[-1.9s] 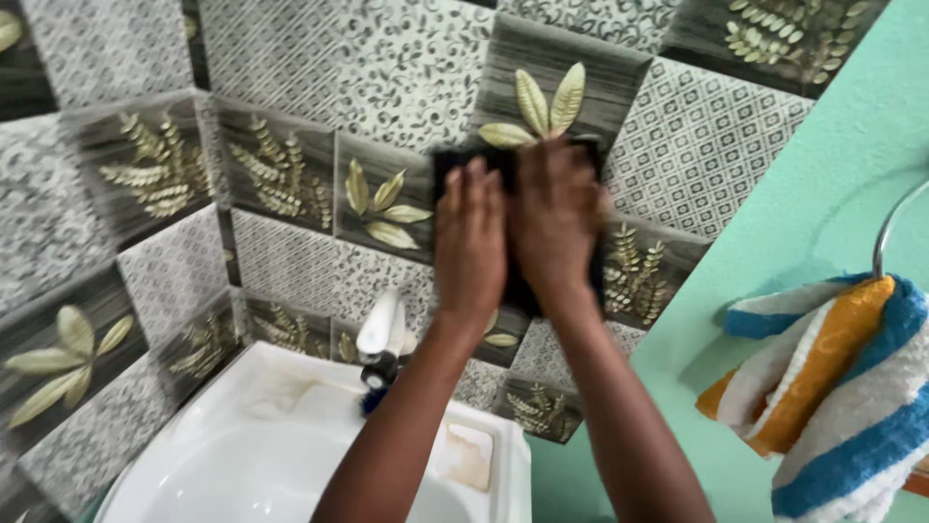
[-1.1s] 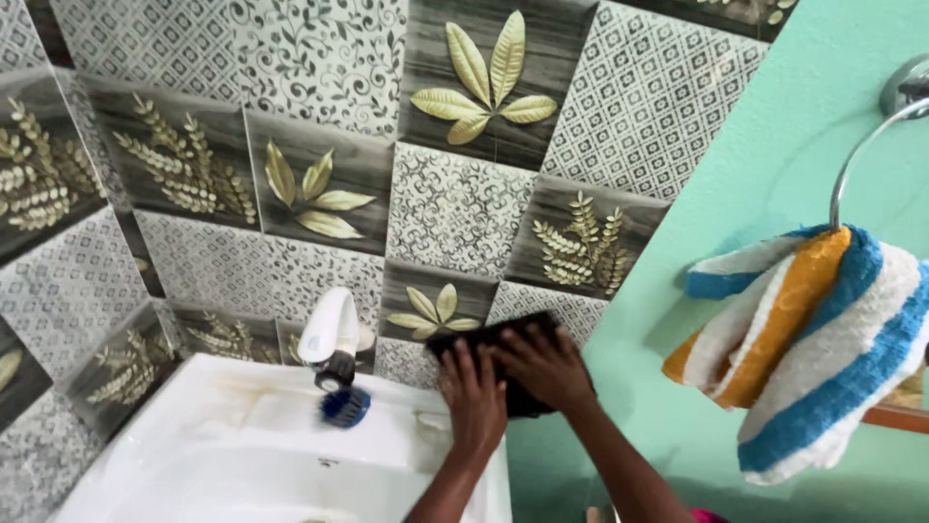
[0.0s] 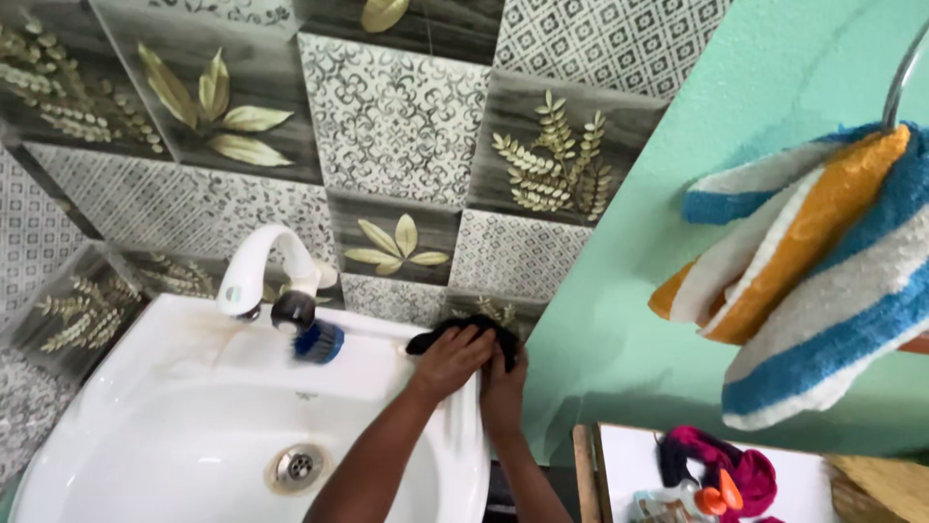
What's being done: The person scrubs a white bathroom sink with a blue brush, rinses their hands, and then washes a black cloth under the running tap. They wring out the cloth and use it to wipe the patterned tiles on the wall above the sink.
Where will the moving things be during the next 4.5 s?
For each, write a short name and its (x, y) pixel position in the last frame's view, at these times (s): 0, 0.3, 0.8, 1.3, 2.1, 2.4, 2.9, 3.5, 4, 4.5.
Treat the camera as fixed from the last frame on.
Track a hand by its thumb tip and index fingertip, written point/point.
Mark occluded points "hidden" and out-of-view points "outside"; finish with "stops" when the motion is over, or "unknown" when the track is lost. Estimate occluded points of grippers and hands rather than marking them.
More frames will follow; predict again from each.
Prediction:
black cloth: (467, 341) (469, 388) (460, 384) (443, 361) outside outside outside outside outside hidden
left hand: (476, 354)/(492, 338) (466, 387)/(483, 375) (444, 383)/(452, 352) (446, 374)/(441, 350) outside outside outside outside outside unknown
right hand: (489, 359)/(499, 337) (499, 398)/(491, 379) (488, 382)/(489, 348) (458, 355)/(484, 333) outside outside outside outside outside unknown

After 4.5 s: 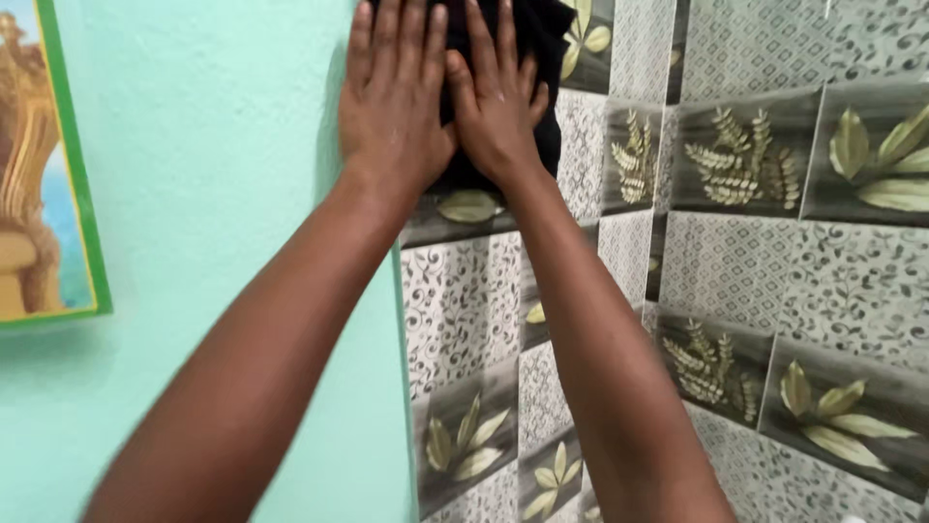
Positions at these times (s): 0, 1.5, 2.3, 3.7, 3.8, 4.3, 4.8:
black cloth: (462, 87) (597, 52) (605, 223) (455, 320) (457, 280) (470, 332) (475, 506)
left hand: (451, 114)/(441, 17) (586, 53)/outside (600, 223)/(614, 174) (448, 345)/(429, 286) (444, 300)/(434, 241) (455, 343)/(438, 284) outside/(467, 458)
right hand: (449, 75)/(472, 19) (594, 51)/(614, 2) (606, 224)/(623, 177) (449, 338)/(451, 275) (454, 290)/(456, 232) (464, 341)/(473, 292) (472, 510)/(484, 460)

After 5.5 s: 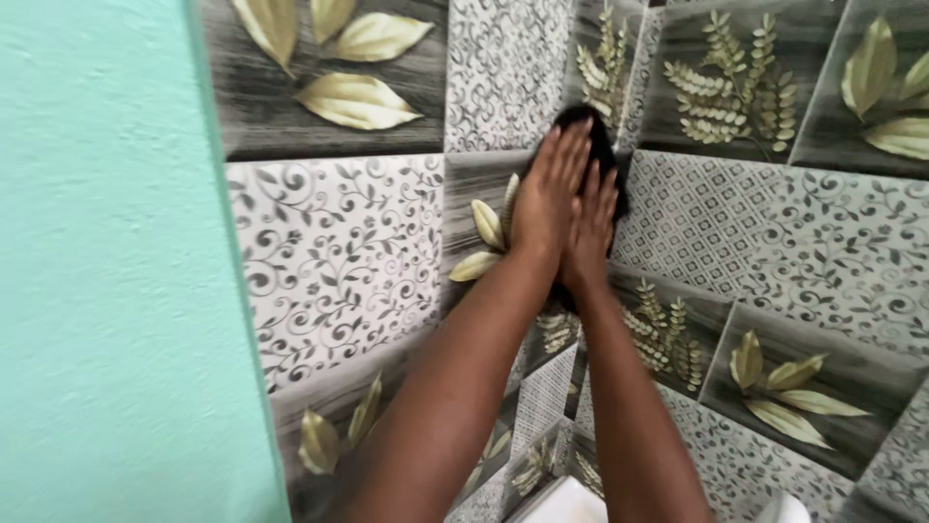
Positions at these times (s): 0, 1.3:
black cloth: (578, 196) (492, 340)
left hand: (573, 203)/(589, 146) (475, 361)/(503, 289)
right hand: (573, 201)/(596, 168) (480, 357)/(514, 314)

